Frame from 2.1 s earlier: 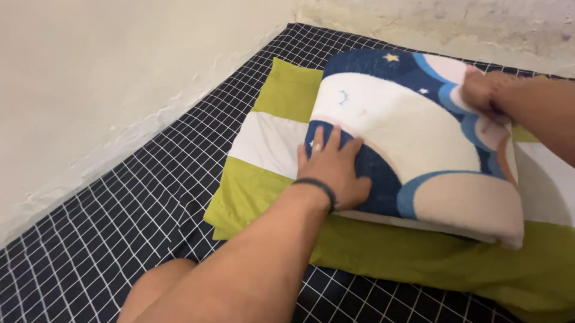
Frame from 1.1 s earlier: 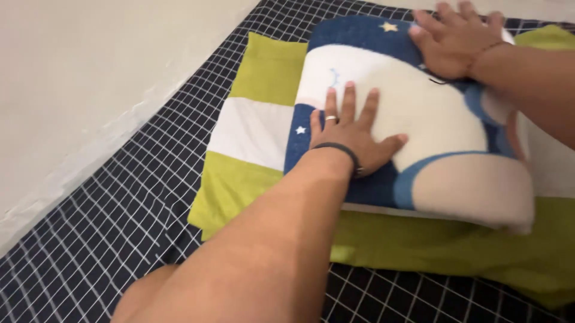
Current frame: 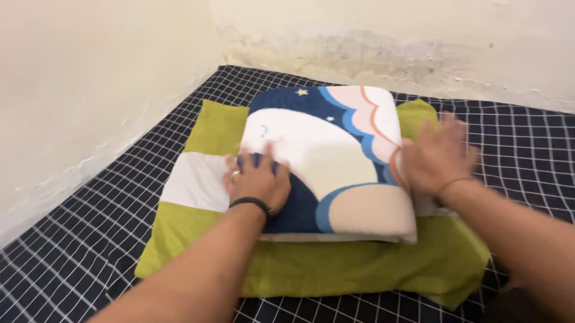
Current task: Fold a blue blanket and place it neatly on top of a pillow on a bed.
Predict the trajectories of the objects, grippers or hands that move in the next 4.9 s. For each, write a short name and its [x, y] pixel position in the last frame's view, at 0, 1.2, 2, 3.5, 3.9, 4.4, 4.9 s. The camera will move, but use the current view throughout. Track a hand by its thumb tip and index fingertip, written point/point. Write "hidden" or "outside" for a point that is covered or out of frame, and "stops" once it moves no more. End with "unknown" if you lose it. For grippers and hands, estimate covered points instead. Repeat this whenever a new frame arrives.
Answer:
left hand: [301, 170]/[285, 146] [261, 205]/[249, 177] [264, 204]/[245, 196] [256, 184]/[241, 180] [264, 193]/[266, 206] [262, 162]/[258, 179] [338, 190]/[306, 143]
right hand: [402, 147]/[423, 122] [405, 185]/[421, 162] [390, 195]/[409, 183] [438, 187]/[446, 182] [403, 190]/[405, 205] [398, 154]/[398, 172] [342, 155]/[347, 128]

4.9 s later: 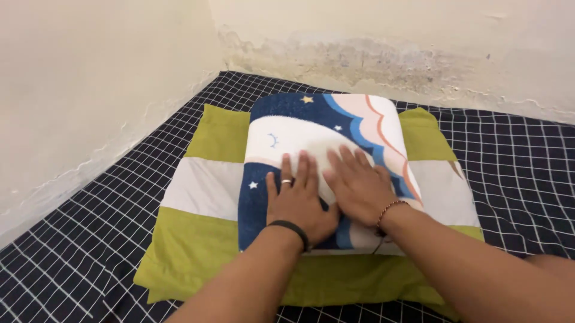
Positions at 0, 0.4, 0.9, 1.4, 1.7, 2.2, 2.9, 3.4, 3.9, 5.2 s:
left hand: [334, 203]/[303, 155] [301, 189]/[269, 162] [356, 249]/[336, 188] [329, 213]/[316, 186] [319, 222]/[313, 178] [264, 205]/[257, 212] [315, 189]/[297, 151] [328, 203]/[305, 160] [330, 199]/[305, 160] [325, 205]/[301, 158]
right hand: [339, 169]/[345, 141] [386, 169]/[394, 154] [323, 166]/[320, 146] [396, 167]/[405, 148] [372, 205]/[373, 175] [371, 199]/[378, 227] [316, 178]/[321, 148] [285, 146]/[288, 126] [269, 142]/[268, 130] [369, 141]/[379, 143]

